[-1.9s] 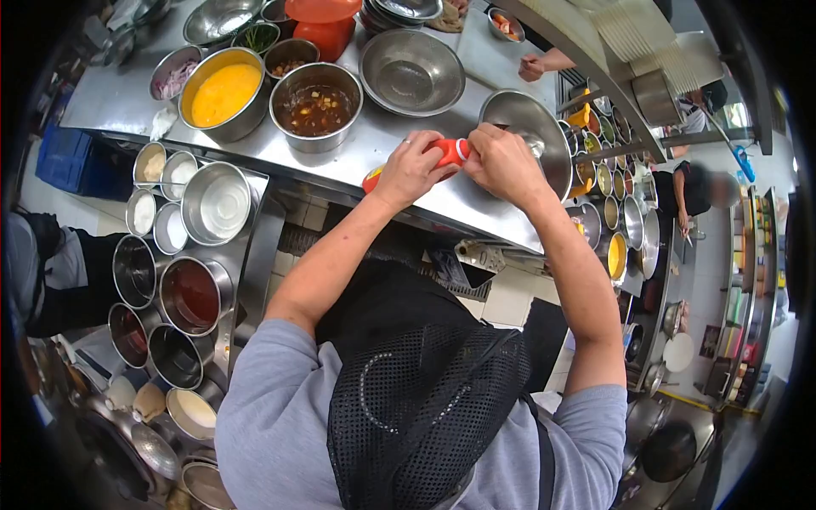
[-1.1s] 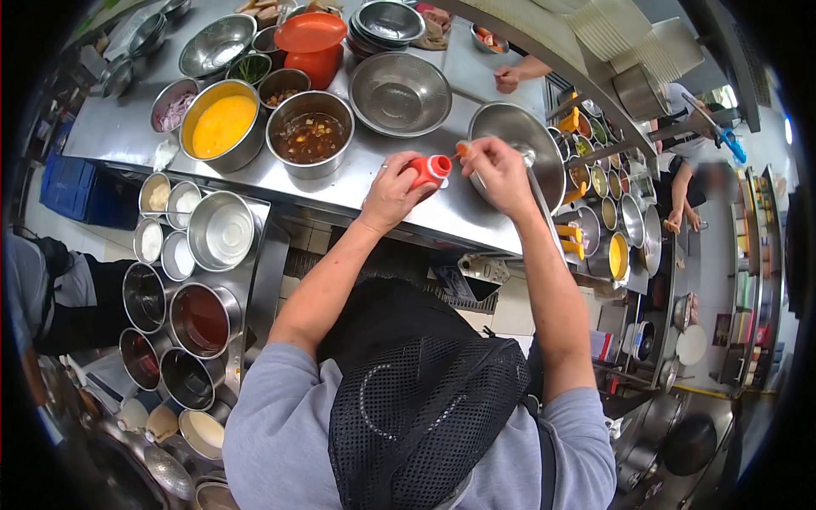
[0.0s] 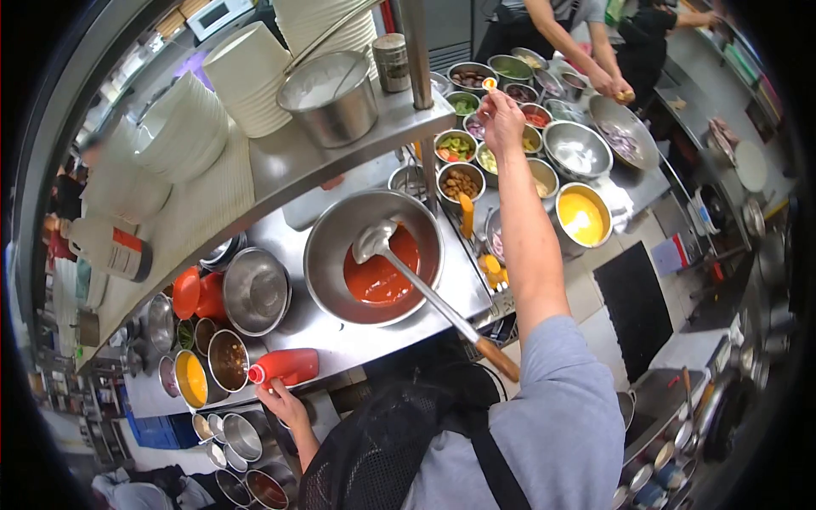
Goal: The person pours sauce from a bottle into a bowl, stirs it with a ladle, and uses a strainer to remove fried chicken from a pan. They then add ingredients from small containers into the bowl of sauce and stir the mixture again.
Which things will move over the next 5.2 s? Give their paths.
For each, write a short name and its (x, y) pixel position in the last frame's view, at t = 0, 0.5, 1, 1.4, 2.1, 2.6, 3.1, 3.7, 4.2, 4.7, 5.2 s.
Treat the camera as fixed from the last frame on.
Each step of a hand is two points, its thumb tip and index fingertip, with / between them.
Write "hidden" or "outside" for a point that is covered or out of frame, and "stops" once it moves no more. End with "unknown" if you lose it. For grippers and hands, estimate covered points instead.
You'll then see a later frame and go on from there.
red plastic sauce bottle: (288, 366) (286, 366) (286, 366) (286, 366) (286, 366) (283, 365) (285, 337) (325, 300) (317, 313) (284, 346) (285, 350)
steel ladle with wooden handle: (427, 292) (427, 292) (427, 292) (427, 292) (427, 292) (419, 280) (431, 324) (448, 330) (455, 313) (440, 314) (449, 315)
small orange bottle seal: (490, 84) (463, 63) hidden hidden hidden hidden hidden hidden hidden hidden hidden
thin white plastic ring: (258, 374) (256, 374) (256, 374) (256, 374) (256, 374) (255, 374) (273, 329) (385, 302) (396, 283) (351, 290) (372, 277)
left hand: (273, 376)/(263, 371) (336, 304)/(407, 293) (328, 281)/(398, 292) (322, 284)/(390, 295) (302, 429)/(357, 402) (311, 364)/(264, 360) (299, 360)/(267, 334) (318, 326)/(313, 296) (320, 345)/(301, 304) (307, 346)/(273, 338) (365, 277)/(360, 276)
right hand: (494, 86)/(491, 87) (464, 65)/(462, 69) (434, 67)/(437, 71) (443, 79)/(441, 79) (479, 211)/(482, 206) (459, 321)/(456, 295) (451, 367)/(448, 351) (477, 354)/(477, 360) (489, 338)/(478, 342) (480, 343)/(468, 344) (483, 348)/(473, 344)

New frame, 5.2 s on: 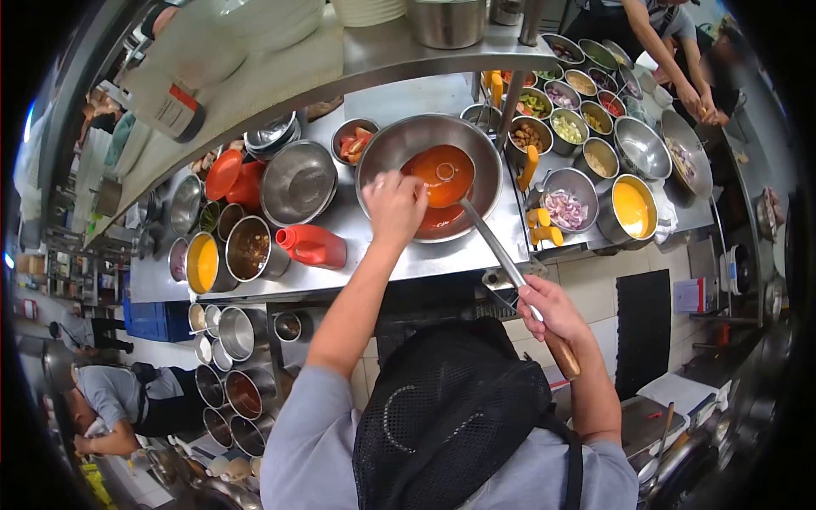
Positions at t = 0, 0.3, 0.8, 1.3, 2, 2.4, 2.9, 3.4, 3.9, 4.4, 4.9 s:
red plastic sauce bottle: (314, 246) (314, 246) (314, 246) (314, 246) (314, 246) (314, 246) (314, 246) (314, 246) (313, 247) (346, 226) (374, 193)
steel ladle with wooden handle: (495, 246) (507, 242) (526, 242) (539, 260) (530, 254) (533, 240) (540, 236) (503, 216) (469, 230) (468, 245) (486, 248)
thin white plastic ring: (445, 171) (488, 158) (492, 143) hidden hidden (536, 39) hidden hidden hidden hidden hidden
left hand: (423, 185)/(419, 183) (445, 155)/(436, 153) (460, 139)/(457, 140) (606, 73)/(600, 71) (544, 48)/(529, 50) (524, 41)/(518, 43) (550, 41)/(542, 45) (470, 245)/(458, 225) (340, 248)/(292, 249) (336, 256)/(321, 217) (367, 210)/(370, 187)
right hand: (522, 287)/(510, 283) (535, 287)/(525, 287) (553, 283)/(544, 287) (559, 289)/(548, 290) (560, 272)/(541, 269) (563, 261)/(547, 263) (563, 256)/(555, 262) (536, 241)/(529, 248) (501, 257)/(492, 259) (493, 272)/(482, 273) (514, 276)/(501, 280)

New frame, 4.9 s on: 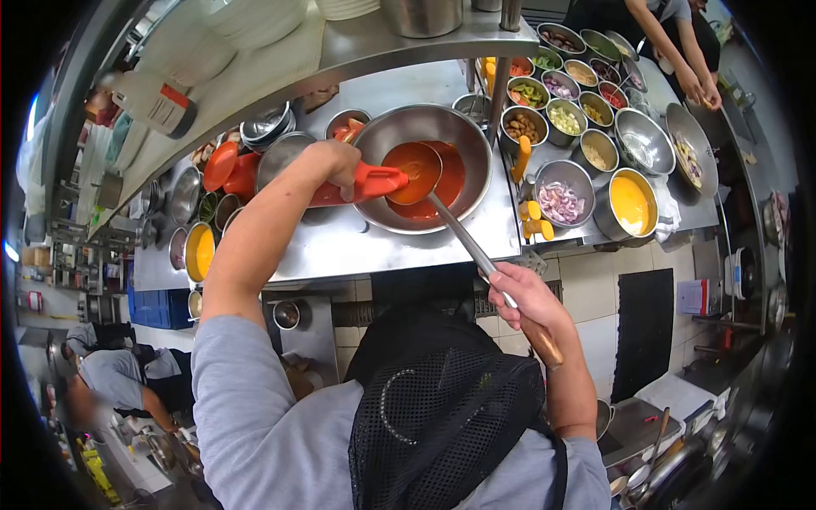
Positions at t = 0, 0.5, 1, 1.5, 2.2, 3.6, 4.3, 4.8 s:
red plastic sauce bottle: (358, 184) (368, 181) (366, 176) (375, 170) (382, 167) (389, 166) (395, 155) (388, 164)
steel ladle with wooden handle: (467, 241) (474, 236) (475, 232) (477, 238) (478, 236) stops
left hand: (349, 201)/(355, 178) (349, 198)/(351, 166) (343, 190)/(346, 169) (349, 178)/(357, 166) (352, 174)/(368, 149) (360, 177)/(366, 147) (374, 167)/(383, 137) (363, 169)/(376, 144)
right hand: (493, 271)/(482, 275) (503, 264)/(494, 271) (506, 261)/(499, 270) (500, 259)/(495, 271) (502, 254)/(490, 263) (498, 255)/(497, 268) unknown

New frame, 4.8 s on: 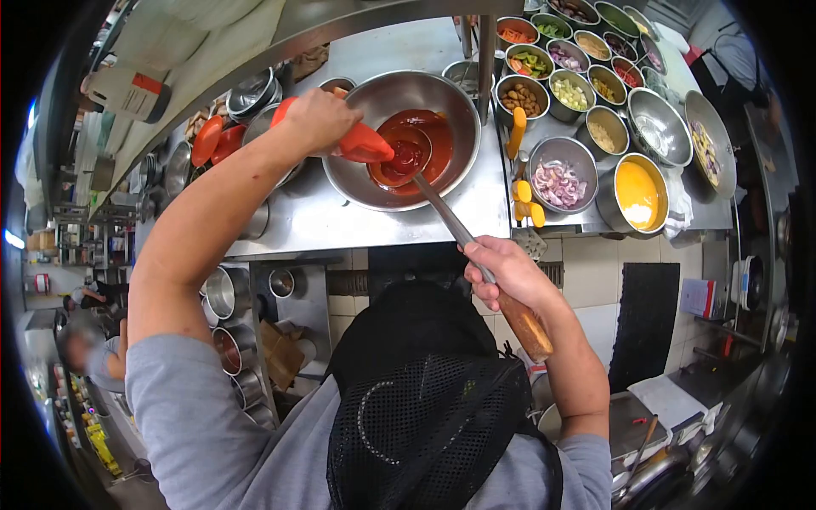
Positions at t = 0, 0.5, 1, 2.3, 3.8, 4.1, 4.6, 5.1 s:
red plastic sauce bottle: (349, 139) (350, 138) (352, 139) (350, 134) (332, 129) (324, 106) (309, 114) (326, 107)
left hand: (332, 143)/(346, 116) (328, 136)/(342, 117) (330, 146)/(342, 118) (334, 146)/(339, 112) (312, 152)/(314, 89) (315, 143)/(274, 106) (325, 114)/(308, 95) (343, 103)/(324, 87)
right hand: (469, 241)/(468, 257) (467, 244)/(467, 259) (468, 241)/(468, 256) (467, 239)/(466, 254) (345, 157)/(341, 110) (337, 143)/(338, 100) (443, 189)/(462, 139) (444, 235)/(443, 229)

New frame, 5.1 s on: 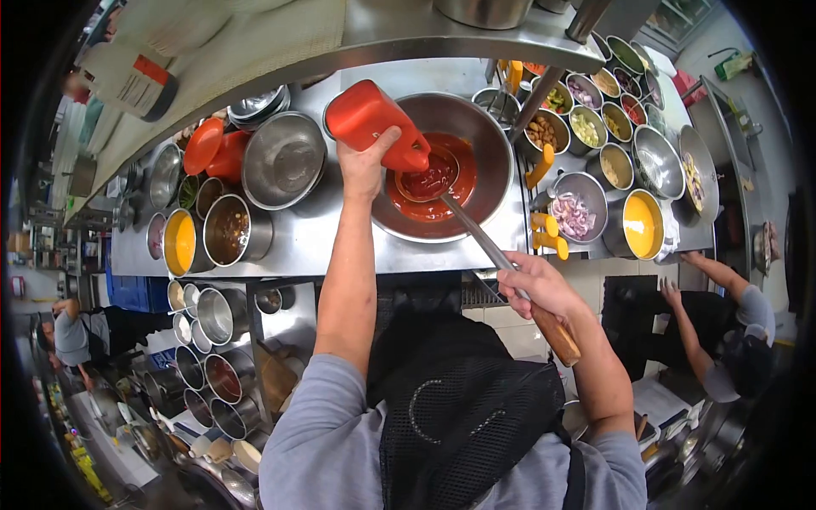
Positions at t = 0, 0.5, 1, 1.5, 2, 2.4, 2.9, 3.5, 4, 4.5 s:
left hand: (398, 127)/(375, 104) (391, 128)/(364, 107) (380, 123)/(355, 106) (385, 123)/(362, 106) (394, 119)/(370, 101) (393, 125)/(369, 105) (395, 127)/(370, 104) (391, 125)/(367, 105) (383, 126)/(362, 109) (394, 131)/(367, 109)

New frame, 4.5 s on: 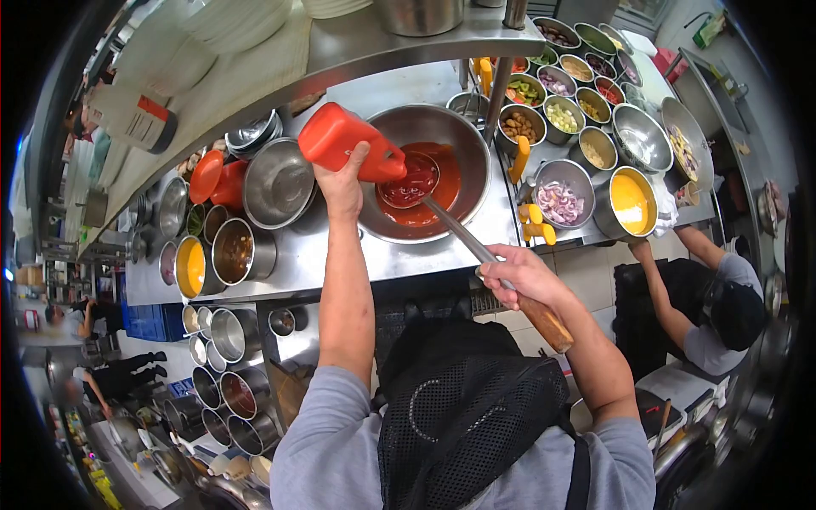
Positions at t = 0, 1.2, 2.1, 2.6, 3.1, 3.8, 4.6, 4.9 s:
red plastic sauce bottle: (351, 144) (324, 180) (228, 227) (173, 255) (67, 255) (106, 352) (143, 381) (126, 367)
steel ladle with wooden handle: (464, 238) (446, 246) (348, 298) (348, 298) (348, 298) (348, 298) hidden hidden
white bottle cap: hidden hidden (350, 238) (350, 238) (350, 238) (220, 305) (102, 379) (101, 366)
left hand: (365, 142)/(341, 126) (287, 203)/(313, 173) (224, 258)/(227, 220) (219, 276)/(258, 287) (49, 262)/(52, 238) (91, 361)/(93, 345) (121, 376)/(128, 367) (111, 360)/(115, 355)
right hand: (484, 268)/(483, 265) (487, 262)/(483, 259) (241, 276)/(221, 222) (159, 261)/(158, 207) (46, 282)/(34, 197) (347, 245)/(341, 237) (106, 372)/(100, 373) (98, 361)/(96, 345)

